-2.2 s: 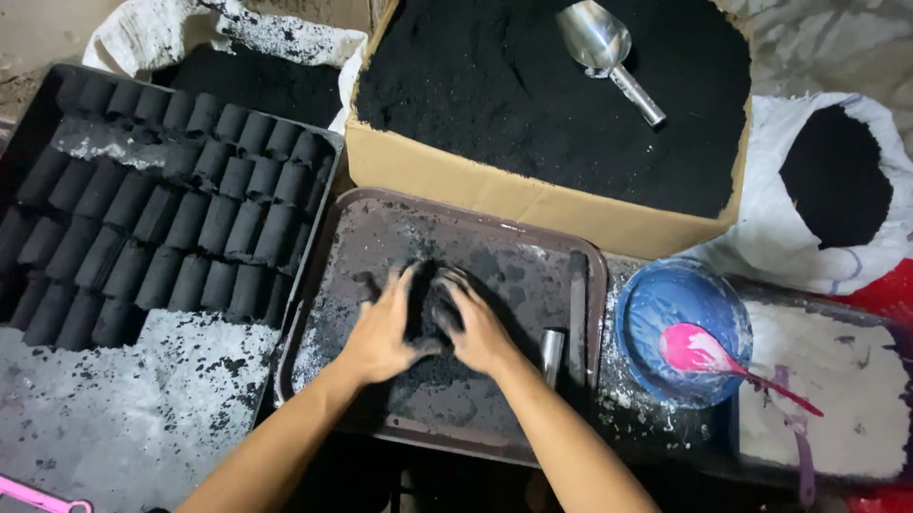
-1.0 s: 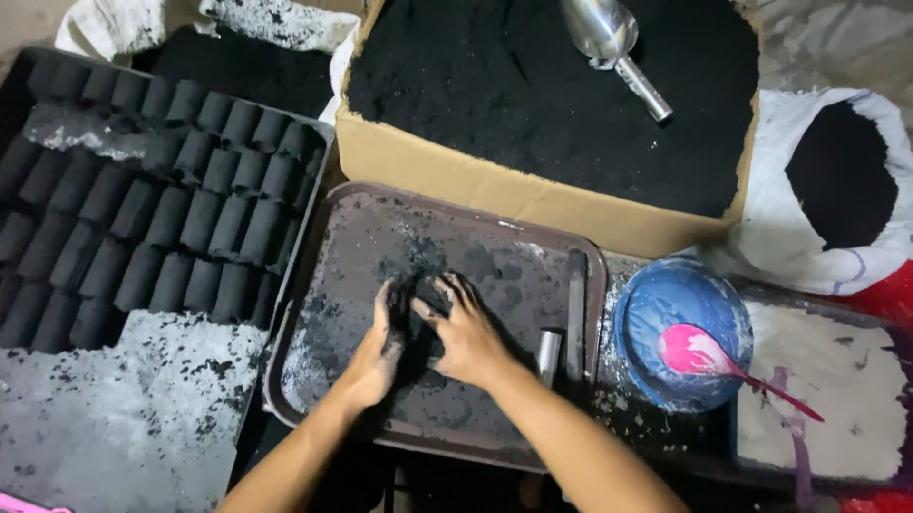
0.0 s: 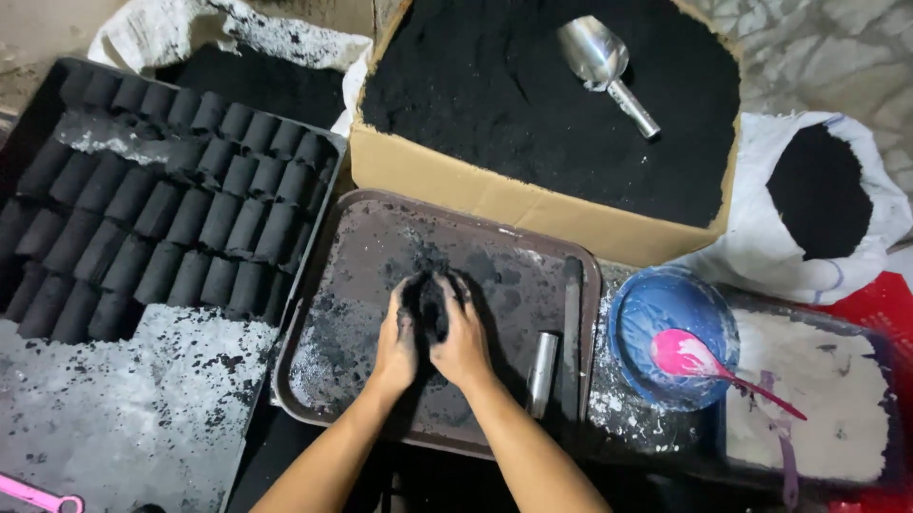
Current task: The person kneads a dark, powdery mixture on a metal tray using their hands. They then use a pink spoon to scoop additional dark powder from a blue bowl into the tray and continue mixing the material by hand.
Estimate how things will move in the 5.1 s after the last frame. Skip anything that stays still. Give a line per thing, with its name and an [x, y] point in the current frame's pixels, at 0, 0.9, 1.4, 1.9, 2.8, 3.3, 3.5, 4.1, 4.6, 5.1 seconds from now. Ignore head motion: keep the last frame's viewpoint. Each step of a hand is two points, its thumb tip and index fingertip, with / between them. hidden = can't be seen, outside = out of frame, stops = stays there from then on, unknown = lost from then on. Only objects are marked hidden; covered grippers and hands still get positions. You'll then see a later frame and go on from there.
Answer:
left hand: [399, 312]/[410, 272] [402, 308]/[398, 276] [383, 304]/[387, 271] [375, 301]/[384, 273] [413, 396]/[405, 297] [410, 322]/[435, 273] [412, 313]/[435, 277] [410, 367]/[409, 288] [432, 303]/[434, 269] [431, 306]/[427, 270]
right hand: [431, 338]/[440, 275] [440, 337]/[427, 289] [462, 309]/[453, 280] [448, 341]/[442, 298] [440, 367]/[431, 301] [466, 326]/[446, 285] [467, 320]/[451, 282] [427, 341]/[427, 297] [451, 320]/[448, 277] [443, 321]/[436, 283]

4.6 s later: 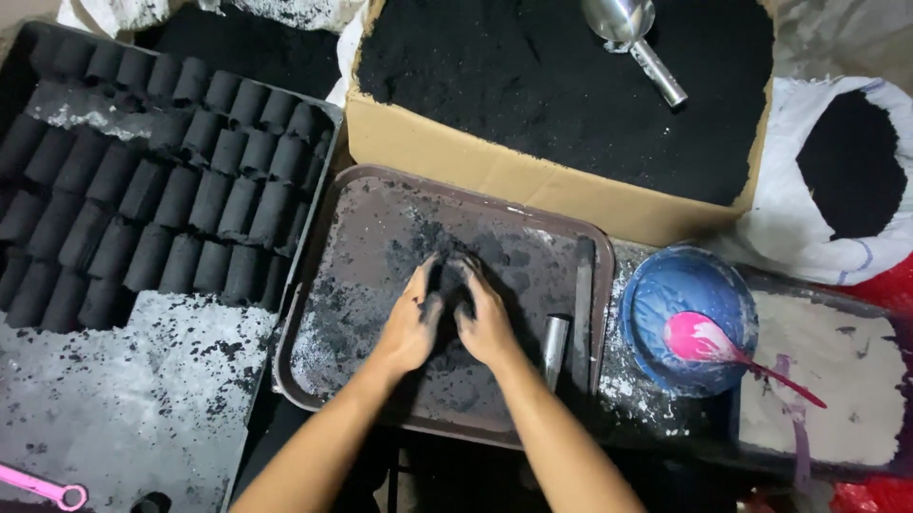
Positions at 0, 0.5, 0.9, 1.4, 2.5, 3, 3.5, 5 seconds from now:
black charcoal mixture: [449, 285] [434, 291] [431, 290] [421, 293] [419, 300] [432, 274] [425, 267] [437, 292]
left hand: [437, 289]/[438, 252] [436, 293]/[431, 254] [397, 282]/[415, 254] [380, 295]/[395, 272] [408, 311]/[410, 272] [422, 279]/[414, 232] [408, 256]/[399, 219] [387, 335]/[367, 264]
right hand: [457, 306]/[453, 260] [448, 305]/[441, 266] [467, 300]/[452, 257] [452, 300]/[447, 276] [444, 309]/[423, 278] [446, 276]/[449, 238] [424, 262]/[416, 231] [447, 418]/[441, 339]

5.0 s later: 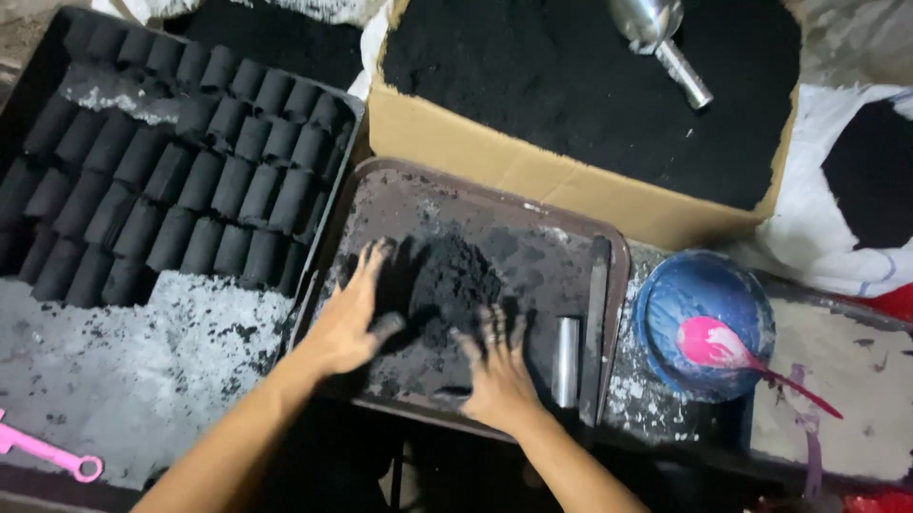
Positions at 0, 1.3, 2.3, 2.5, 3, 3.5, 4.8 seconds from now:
left hand: [402, 323]/[385, 253] [276, 230]/[235, 166] [301, 257]/[274, 206] [363, 299]/[350, 255] [416, 376]/[400, 283] [446, 308]/[420, 243] [417, 291]/[448, 261]
right hand: [456, 409]/[454, 331] [359, 362]/[357, 332] [405, 311]/[393, 278] [437, 321]/[441, 294] [478, 363]/[512, 312] [514, 315]/[556, 288] [481, 304]/[474, 272]

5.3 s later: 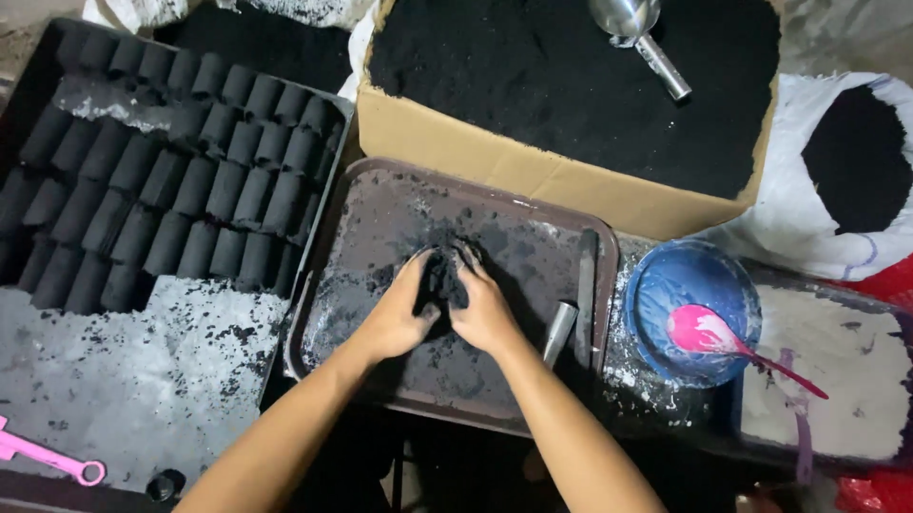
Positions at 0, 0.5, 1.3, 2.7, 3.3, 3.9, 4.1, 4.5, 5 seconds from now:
black charcoal mixture: [442, 282] [436, 272] [428, 272] [410, 284] [433, 275] [422, 272] [427, 275] stops
left hand: [441, 303]/[437, 246] [413, 269]/[426, 241] [392, 267]/[386, 241] [389, 278]/[395, 246] [395, 261]/[395, 230] [420, 275]/[418, 241] [409, 283]/[424, 240] [415, 306]/[422, 247] [403, 283]/[429, 245]
right hand: [446, 300]/[445, 264] [437, 284]/[441, 250] [445, 273]/[447, 239] [425, 308]/[413, 259] [472, 262]/[479, 248] [433, 282]/[428, 255] [433, 290]/[435, 263] [443, 301]/[430, 264] [445, 297]/[440, 254]

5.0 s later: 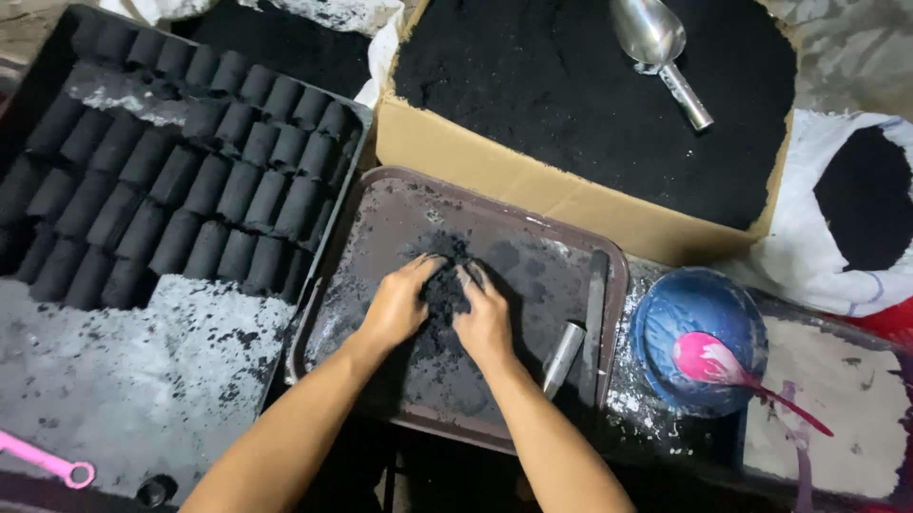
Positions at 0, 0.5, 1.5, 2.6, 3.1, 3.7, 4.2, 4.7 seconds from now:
left hand: [420, 295]/[450, 259] [445, 300]/[447, 271] [411, 267]/[408, 243] [380, 321]/[379, 276] [416, 293]/[412, 259] [395, 303]/[403, 277] [420, 283]/[416, 260] [425, 300]/[429, 268]
right hand: [458, 311]/[457, 268] [442, 317]/[452, 285] [474, 276]/[475, 250] [444, 397]/[437, 333] [442, 336]/[434, 274] [469, 304]/[483, 268] [470, 298]/[456, 269] [466, 313]/[453, 274]

